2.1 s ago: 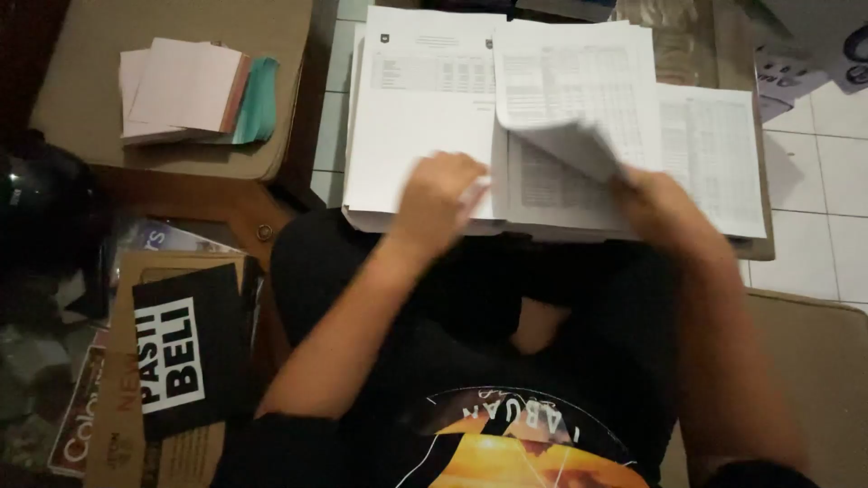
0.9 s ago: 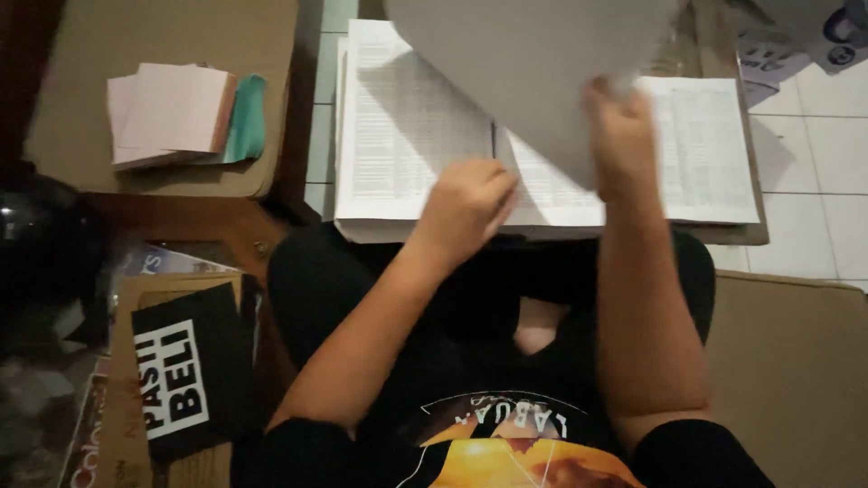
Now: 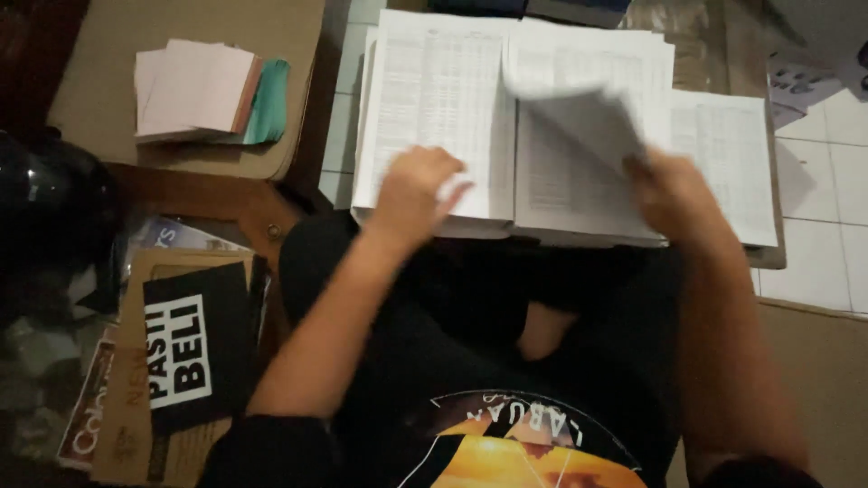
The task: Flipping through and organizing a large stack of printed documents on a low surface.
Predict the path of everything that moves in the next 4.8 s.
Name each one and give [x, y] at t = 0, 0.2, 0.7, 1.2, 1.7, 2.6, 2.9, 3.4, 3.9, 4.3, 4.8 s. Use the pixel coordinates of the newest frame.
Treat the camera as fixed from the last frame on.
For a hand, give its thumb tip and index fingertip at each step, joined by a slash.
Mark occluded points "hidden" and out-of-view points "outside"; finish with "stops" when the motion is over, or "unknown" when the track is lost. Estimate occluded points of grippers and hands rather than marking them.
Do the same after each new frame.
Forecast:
bunch of printed sheets: [586, 92] [544, 35] [447, 99] [596, 67] [604, 112] [455, 96] [448, 96] [454, 80] [617, 54] [581, 80] [573, 90]
left hand: [472, 183]/[462, 174] [417, 213]/[406, 188] [391, 197]/[391, 197] [524, 186]/[520, 181] [534, 202]/[530, 215] [401, 210]/[396, 200] [400, 213]/[396, 199] [401, 143]/[405, 134] [435, 39]/[443, 38] [447, 58]/[432, 28] [424, 61]/[444, 22]
right hand: [634, 167]/[635, 173] [573, 111]/[572, 114] [428, 198]/[439, 183] [655, 76]/[666, 97] [609, 210]/[590, 181] [463, 179]/[448, 170] [456, 176]/[449, 178] [464, 162]/[456, 144] [719, 118]/[754, 85] [696, 131]/[714, 96] [738, 128]/[764, 79]

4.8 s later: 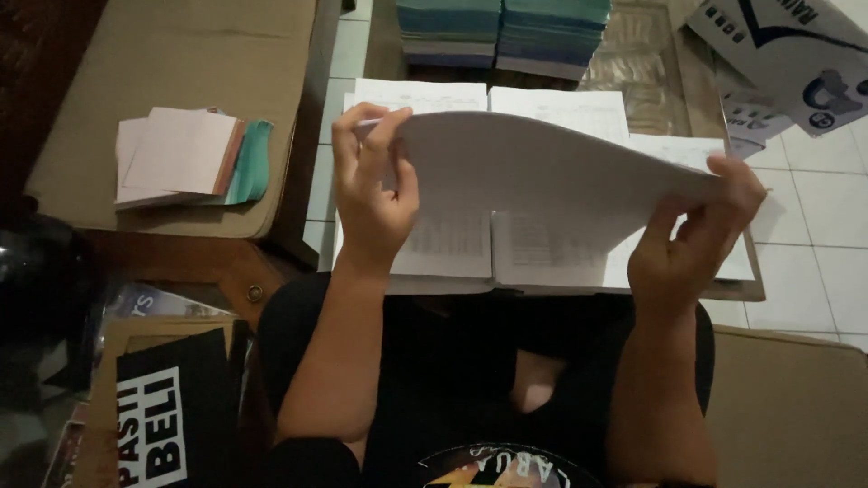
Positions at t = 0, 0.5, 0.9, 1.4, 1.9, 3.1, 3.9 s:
bunch of printed sheets: [536, 169] [541, 174] [535, 168] [543, 146] [535, 145] [475, 120] [485, 117]
left hand: [393, 144]/[409, 114] [409, 143]/[410, 114] [401, 154]/[405, 128] [414, 156]/[406, 135] [390, 142]/[337, 116] [392, 154]/[353, 112] [384, 160]/[383, 136]
right hand: [694, 198]/[710, 160] [688, 197]/[692, 161] [650, 197]/[650, 189] [640, 190]/[635, 193] [634, 206]/[636, 197] [523, 189]/[521, 174] [524, 191]/[524, 166]

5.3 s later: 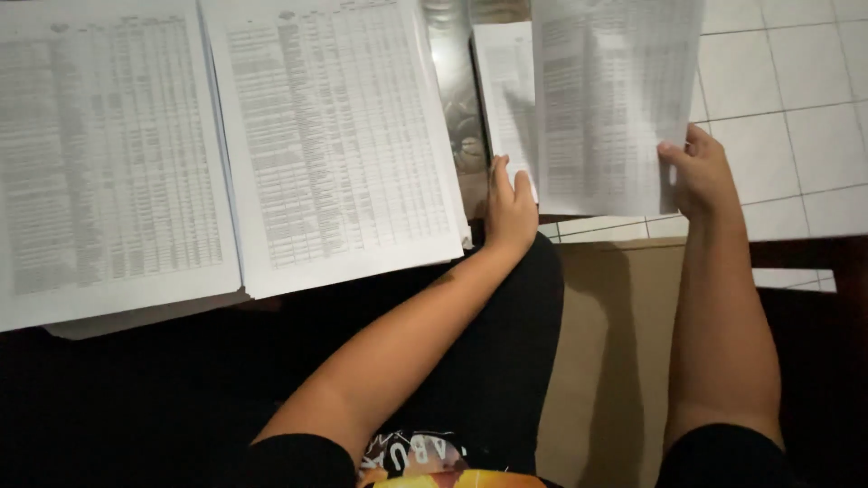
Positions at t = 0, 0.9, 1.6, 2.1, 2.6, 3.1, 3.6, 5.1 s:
bunch of printed sheets: [613, 95] [544, 104] [546, 105] [543, 103] [542, 106] [544, 107] [539, 109] [528, 129]
left hand: [517, 173]/[506, 157] [522, 160]/[490, 164] [519, 159]/[489, 162] [516, 158]/[488, 162] [517, 159]/[489, 163] [517, 160]/[489, 158] [523, 167]/[488, 159] [340, 285]/[335, 288]
right hand: [659, 144]/[658, 128] [596, 138]/[592, 125] [594, 136]/[590, 121] [593, 135]/[587, 120] [592, 134]/[584, 121] [594, 135]/[586, 125] [624, 131]/[620, 129] [514, 293]/[478, 303]

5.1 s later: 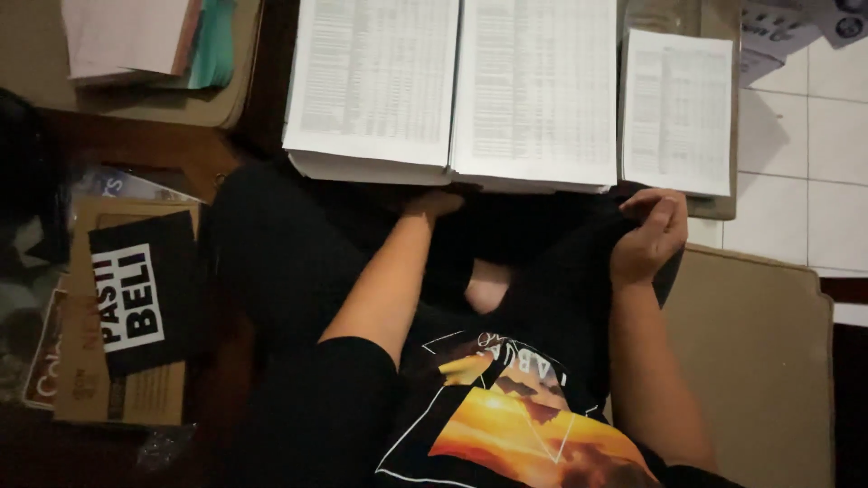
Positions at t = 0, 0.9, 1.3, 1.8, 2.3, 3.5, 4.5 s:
bunch of printed sheets: [536, 84] [536, 84] [536, 84] [536, 84] [535, 64] [396, 32] [525, 15]
left hand: [488, 198]/[474, 206] [510, 247]/[515, 233] [480, 178]/[463, 162] [475, 178]/[457, 166] [477, 149]/[474, 155] [327, 167]/[328, 158] [457, 119]/[462, 113]
right hand: [672, 198]/[632, 208] [633, 182]/[617, 192] [528, 177]/[537, 152] [518, 186]/[535, 161] [523, 178]/[527, 149] [354, 134]/[347, 113] [569, 59]/[566, 63]

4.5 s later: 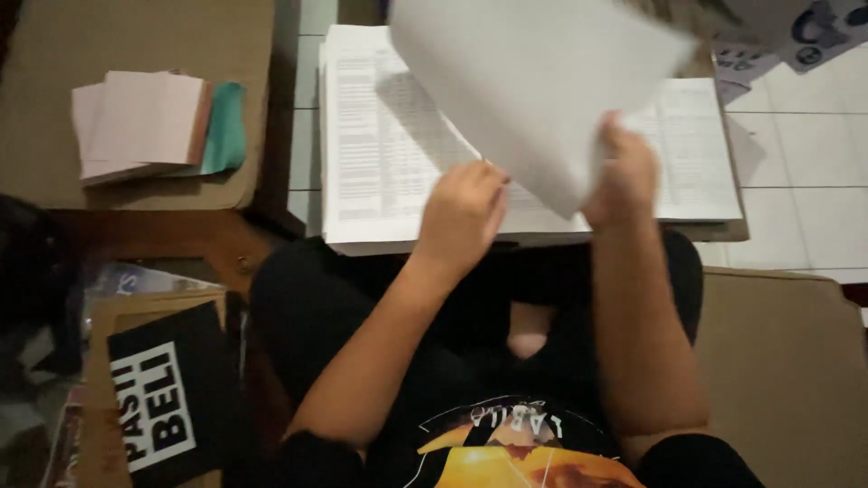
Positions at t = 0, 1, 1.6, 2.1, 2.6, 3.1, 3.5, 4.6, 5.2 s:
bunch of printed sheets: [536, 81] [558, 115] [411, 117] [409, 113] [588, 79] [570, 116] [472, 65] [691, 76] [567, 120]
left hand: [503, 190]/[507, 184] [523, 204]/[527, 200] [379, 237]/[375, 234] [398, 187]/[401, 170] [546, 237]/[520, 224] [528, 202]/[537, 200] [390, 237]/[376, 215] [568, 221]/[544, 207] [553, 215]/[548, 221]
right hand: [599, 123]/[591, 124] [588, 203]/[557, 182] [418, 190]/[395, 173] [467, 160]/[459, 165] [618, 164]/[635, 120] [597, 213]/[570, 182] [512, 145]/[483, 113] [770, 107]/[786, 78] [584, 225]/[563, 191]

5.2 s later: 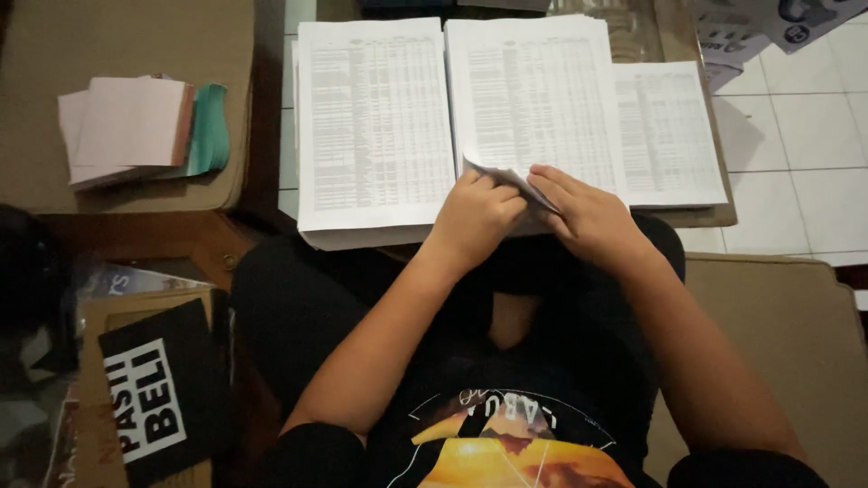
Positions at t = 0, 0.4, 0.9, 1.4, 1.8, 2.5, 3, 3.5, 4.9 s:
bunch of printed sheets: [536, 108] [540, 113] [547, 120] [538, 108] [539, 115] [375, 118] [373, 120] [419, 87] [542, 102]
left hand: [519, 204]/[515, 210] [465, 245]/[463, 238] [399, 221]/[387, 172] [400, 217]/[367, 182] [362, 214]/[356, 205] [353, 229]/[347, 228] [334, 230]/[335, 229] [360, 174]/[350, 151] [492, 228]/[488, 210]
right hand: [550, 213]/[529, 180] [557, 208]/[527, 183] [575, 223]/[537, 183] [583, 219]/[534, 178] [563, 201]/[532, 171] [390, 200]/[377, 196] [393, 211]/[376, 194] [471, 128]/[477, 138] [563, 198]/[536, 178]

